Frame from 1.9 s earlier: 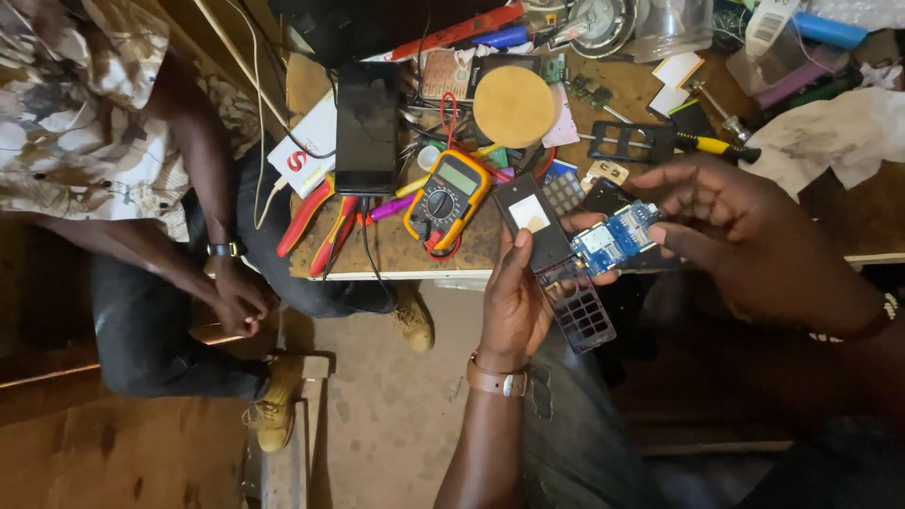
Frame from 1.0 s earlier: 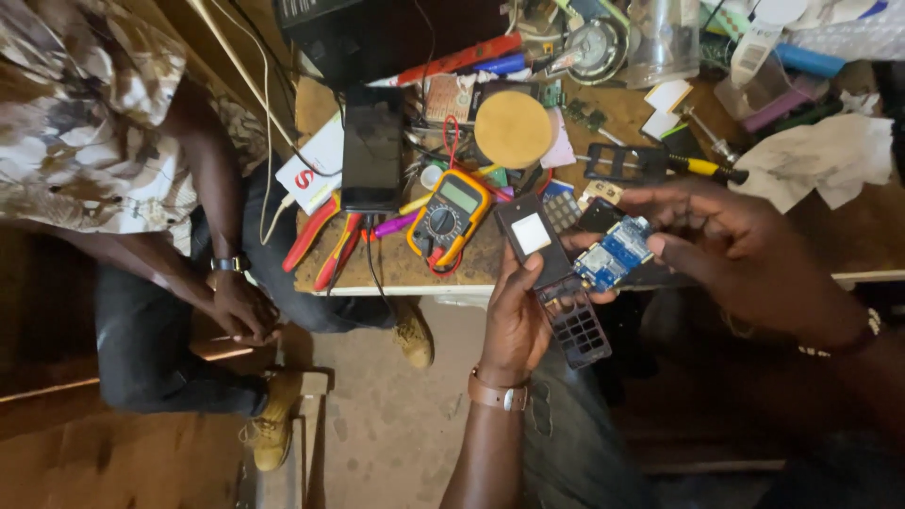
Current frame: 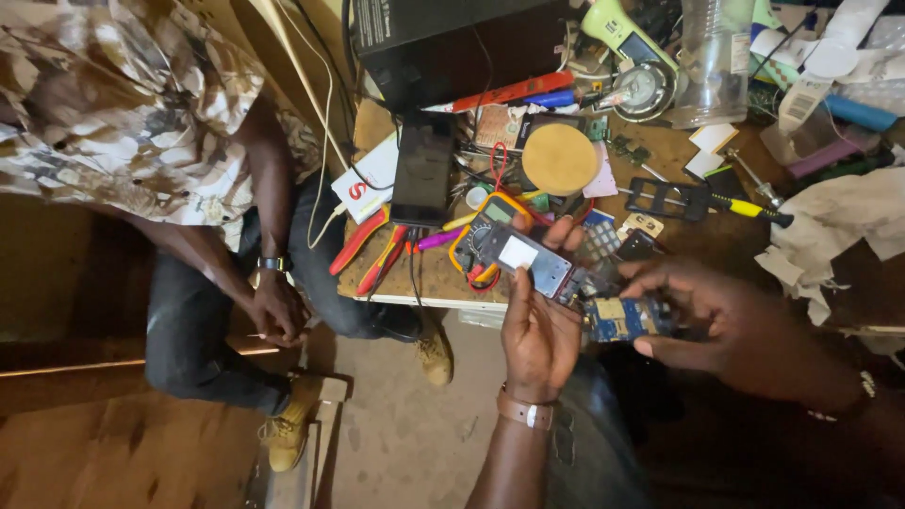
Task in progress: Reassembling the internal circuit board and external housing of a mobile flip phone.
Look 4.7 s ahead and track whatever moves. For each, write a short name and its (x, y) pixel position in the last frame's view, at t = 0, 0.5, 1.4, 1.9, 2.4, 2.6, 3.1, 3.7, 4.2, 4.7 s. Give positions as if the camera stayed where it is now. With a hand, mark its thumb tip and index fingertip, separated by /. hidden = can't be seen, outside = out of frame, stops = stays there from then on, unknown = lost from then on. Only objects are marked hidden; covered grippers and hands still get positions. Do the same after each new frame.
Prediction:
blue circuit board: (626, 318) (772, 313) (718, 324) (664, 357) (659, 370) (668, 343) (683, 280) (693, 266) (653, 295) (657, 290)
dark flip phone housing: (568, 283) (694, 325) (648, 311) (622, 292) (614, 289) (612, 290) (624, 297) (617, 295) (605, 288) (604, 288)
left hand: (522, 271)/(522, 224) (565, 305)/(589, 303) (652, 332)/(657, 302) (626, 303)/(635, 281) (618, 292)/(630, 282) (621, 295)/(630, 281) (641, 318)/(617, 254) (648, 317)/(648, 304) (636, 308)/(629, 312) (632, 310)/(626, 314)
right hand: (639, 350)/(626, 304) (801, 340)/(755, 286) (748, 356)/(714, 289) (683, 382)/(651, 339) (678, 400)/(641, 351) (695, 372)/(660, 319) (708, 298)/(674, 252) (701, 296)/(685, 241) (686, 318)/(638, 269) (688, 322)/(648, 265)

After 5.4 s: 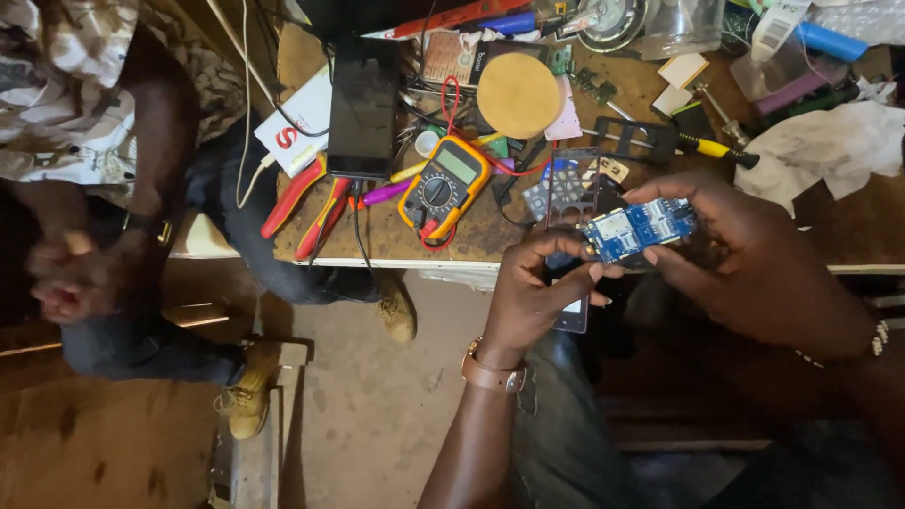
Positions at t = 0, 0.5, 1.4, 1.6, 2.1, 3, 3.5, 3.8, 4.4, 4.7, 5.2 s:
blue circuit board: (639, 228) (639, 232) (679, 210) (670, 222) (654, 259) (644, 264) stops
dark flip phone housing: (570, 238) (571, 237) (573, 249) (595, 261) (621, 294) (606, 294) stops
left hand: (600, 270)/(591, 264) (603, 273)/(593, 270) (598, 275)/(584, 227) (597, 274)/(579, 197) (625, 310)/(630, 235) (626, 307)/(629, 226) (628, 309)/(633, 225) (628, 305)/(634, 224) (628, 310)/(633, 225) stops
right hand: (654, 259)/(634, 203) (657, 258)/(632, 205) (694, 238)/(672, 180) (690, 245)/(657, 192) (691, 274)/(646, 234) (679, 285)/(634, 239) (683, 285)/(635, 236) stops

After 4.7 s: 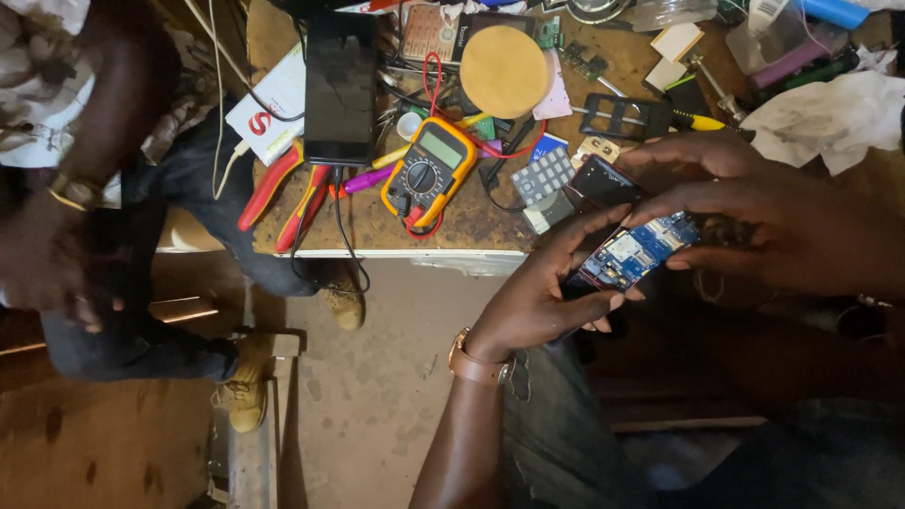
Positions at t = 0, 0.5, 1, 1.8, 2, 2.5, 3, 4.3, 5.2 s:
left hand: (623, 297)/(629, 207) (625, 300)/(631, 206) (624, 298)/(628, 205) (615, 292)/(627, 212) (614, 288)/(625, 212) (610, 291)/(624, 216) (606, 291)/(623, 222) (605, 289)/(629, 222) (612, 300)/(627, 224)
right hand: (681, 271)/(630, 222) (685, 273)/(629, 219) (679, 271)/(626, 222) (667, 265)/(619, 212) (669, 267)/(620, 211) (664, 268)/(616, 224) (658, 271)/(613, 226) (664, 271)/(618, 224) (660, 273)/(612, 227)

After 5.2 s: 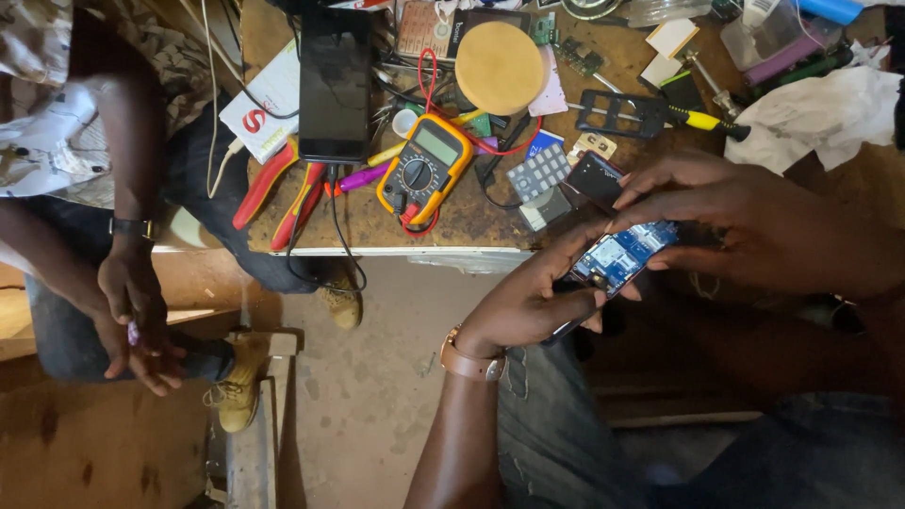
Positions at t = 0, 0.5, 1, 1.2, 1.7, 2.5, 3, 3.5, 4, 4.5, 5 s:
left hand: (607, 297)/(622, 221) (596, 292)/(619, 224) (597, 292)/(623, 225) (598, 294)/(622, 228) (600, 299)/(621, 228) (600, 295)/(619, 230) (601, 294)/(620, 229) (603, 293)/(625, 228) (601, 290)/(628, 255) stops
right hand: (655, 270)/(607, 224) (650, 272)/(604, 228) (650, 273)/(606, 231) (650, 274)/(605, 232) (652, 274)/(605, 230) (650, 273)/(605, 232) (651, 277)/(602, 228) (647, 280)/(611, 209) (651, 271)/(614, 218) (650, 276)/(608, 204) (651, 229)/(626, 205)

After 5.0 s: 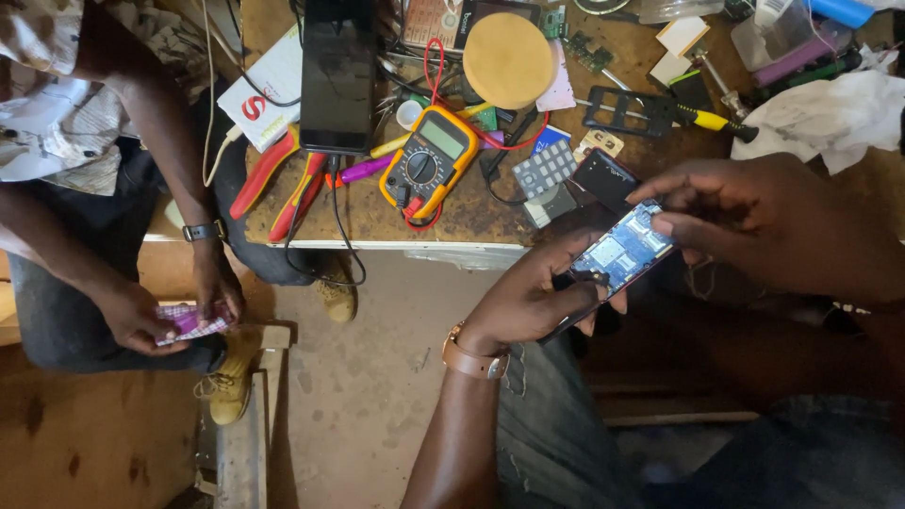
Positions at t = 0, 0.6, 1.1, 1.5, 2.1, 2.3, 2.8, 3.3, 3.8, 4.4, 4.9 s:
left hand: (607, 286)/(630, 259) (607, 289)/(629, 260) (603, 300)/(628, 256) (607, 284)/(637, 241) (601, 278)/(622, 220) (602, 294)/(621, 221) (601, 301)/(623, 228) (599, 300)/(629, 236) (611, 295)/(635, 262) (611, 291)/(633, 257) (612, 295)/(633, 265)
right hand: (658, 229)/(633, 204) (653, 229)/(631, 201) (651, 226)/(629, 197) (653, 228)/(629, 200) (618, 275)/(618, 212) (617, 272)/(614, 215) (608, 280)/(607, 221) stops

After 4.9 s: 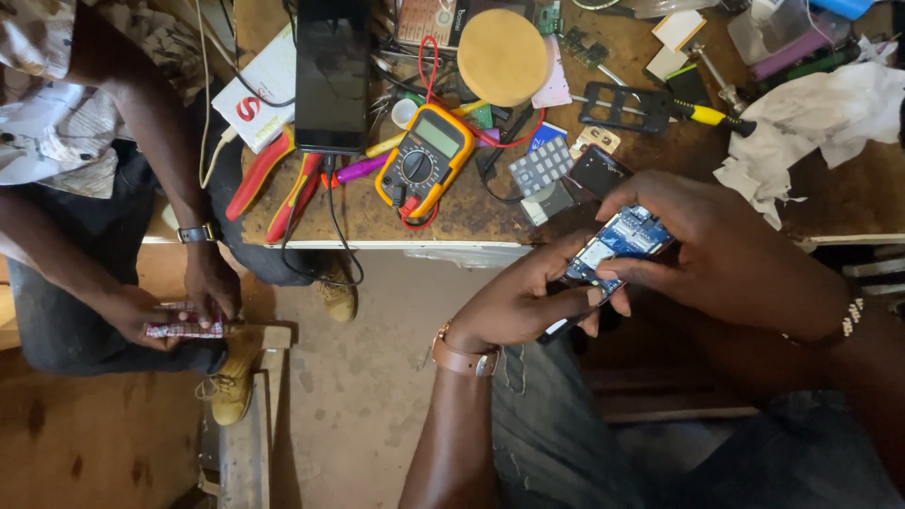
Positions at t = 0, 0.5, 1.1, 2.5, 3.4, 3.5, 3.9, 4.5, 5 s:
right hand: (605, 276)/(603, 224) (677, 253)/(648, 195) (657, 250)/(637, 200) (639, 239)/(633, 202) (618, 264)/(625, 205) stops

